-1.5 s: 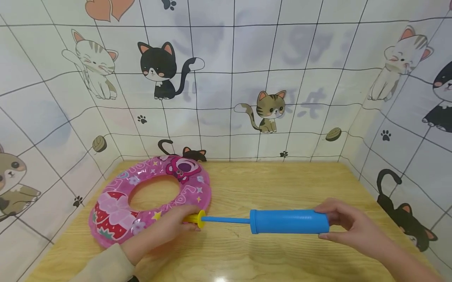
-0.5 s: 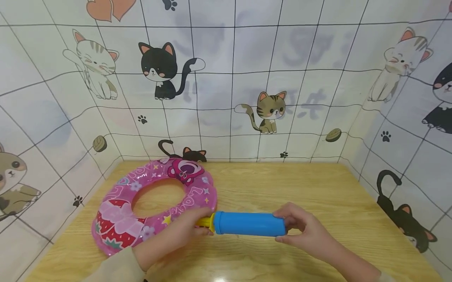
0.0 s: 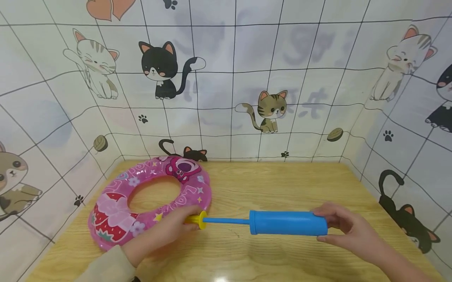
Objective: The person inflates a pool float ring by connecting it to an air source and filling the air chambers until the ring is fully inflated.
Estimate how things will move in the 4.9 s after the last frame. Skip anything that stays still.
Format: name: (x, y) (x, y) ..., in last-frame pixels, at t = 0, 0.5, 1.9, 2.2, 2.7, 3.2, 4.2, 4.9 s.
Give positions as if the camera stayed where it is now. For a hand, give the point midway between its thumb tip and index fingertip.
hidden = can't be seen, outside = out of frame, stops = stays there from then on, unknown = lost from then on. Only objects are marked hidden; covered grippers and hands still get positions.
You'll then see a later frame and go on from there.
pink inflatable swim ring: (150, 201) (151, 204) (148, 202) (149, 203) (151, 206) (154, 207) (151, 205) (153, 210)
blue hand pump with yellow nozzle: (270, 222) (260, 224) (276, 220) (265, 222) (239, 221) (247, 222) (268, 223) (244, 226)
left hand: (206, 222) (210, 223) (206, 219) (210, 218) (217, 220) (220, 223) (211, 221) (221, 227)
right hand: (318, 224) (304, 227) (326, 222) (310, 224) (278, 223) (289, 229) (316, 223) (284, 226)

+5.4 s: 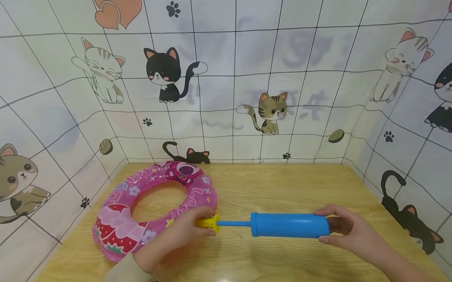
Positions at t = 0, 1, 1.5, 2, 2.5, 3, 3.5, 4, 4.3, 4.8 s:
blue hand pump with yellow nozzle: (272, 225) (254, 225) (247, 223) (276, 226) (276, 225) (249, 222) (257, 220) (283, 221) (281, 222) (255, 220)
right hand: (320, 225) (295, 227) (285, 227) (325, 230) (323, 230) (287, 226) (298, 223) (337, 224) (334, 226) (295, 224)

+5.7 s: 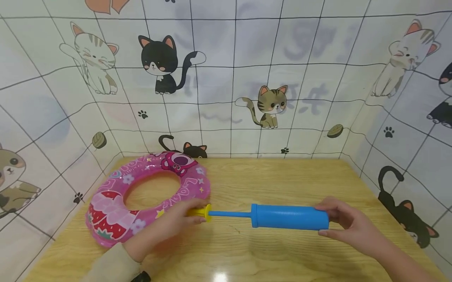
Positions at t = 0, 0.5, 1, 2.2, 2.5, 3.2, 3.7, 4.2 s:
pink inflatable swim ring: (148, 198) (147, 197) (150, 199) (148, 192) (151, 194) (158, 199) (153, 194) (150, 193)
blue hand pump with yellow nozzle: (271, 216) (268, 222) (249, 216) (271, 214) (267, 215) (251, 216) (267, 216) (275, 220)
left hand: (211, 211) (211, 214) (220, 212) (205, 208) (216, 209) (227, 213) (210, 211) (206, 211)
right hand: (320, 219) (314, 226) (287, 219) (320, 218) (311, 220) (291, 221) (313, 218) (324, 223)

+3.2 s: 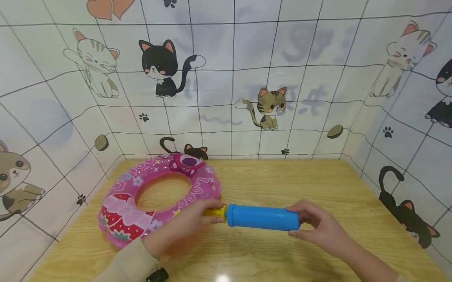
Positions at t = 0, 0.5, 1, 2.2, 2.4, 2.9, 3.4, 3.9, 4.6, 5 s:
pink inflatable swim ring: (160, 200) (154, 195) (151, 195) (158, 198) (156, 196) (153, 194) (159, 198) (165, 201) (162, 199) (158, 196)
blue hand pump with yellow nozzle: (251, 217) (267, 216) (275, 220) (254, 217) (263, 216) (278, 218) (267, 219) (259, 219) (272, 217) (284, 219)
left hand: (227, 214) (211, 212) (207, 212) (219, 213) (214, 212) (208, 212) (225, 216) (237, 217) (230, 213) (219, 212)
right hand: (290, 221) (313, 218) (323, 223) (296, 221) (309, 220) (331, 223) (310, 223) (297, 223) (317, 219) (335, 222)

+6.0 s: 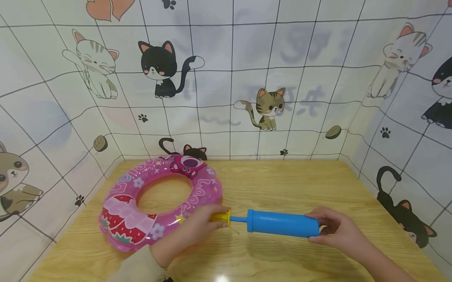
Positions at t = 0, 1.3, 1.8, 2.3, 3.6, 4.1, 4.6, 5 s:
blue hand pump with yellow nozzle: (270, 222) (264, 221) (261, 222) (259, 225) (255, 227) stops
left hand: (232, 218) (241, 219) (224, 219) (211, 220) (205, 217) (207, 220) stops
right hand: (311, 226) (302, 224) (299, 225) (295, 230) (269, 221) (245, 227) (243, 234) (243, 234)

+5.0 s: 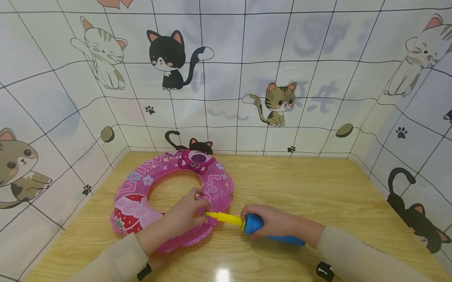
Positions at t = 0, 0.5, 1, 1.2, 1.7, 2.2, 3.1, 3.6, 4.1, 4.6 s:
blue hand pump with yellow nozzle: (259, 226) (259, 227) (268, 223) (269, 224) (282, 225) (305, 222) (328, 215) (340, 215) stops
left hand: (211, 217) (212, 217) (202, 215) stops
right hand: (248, 231) (248, 231) (257, 228) (259, 228) (272, 230) (294, 224) (317, 205) (332, 205) (340, 204) (337, 203)

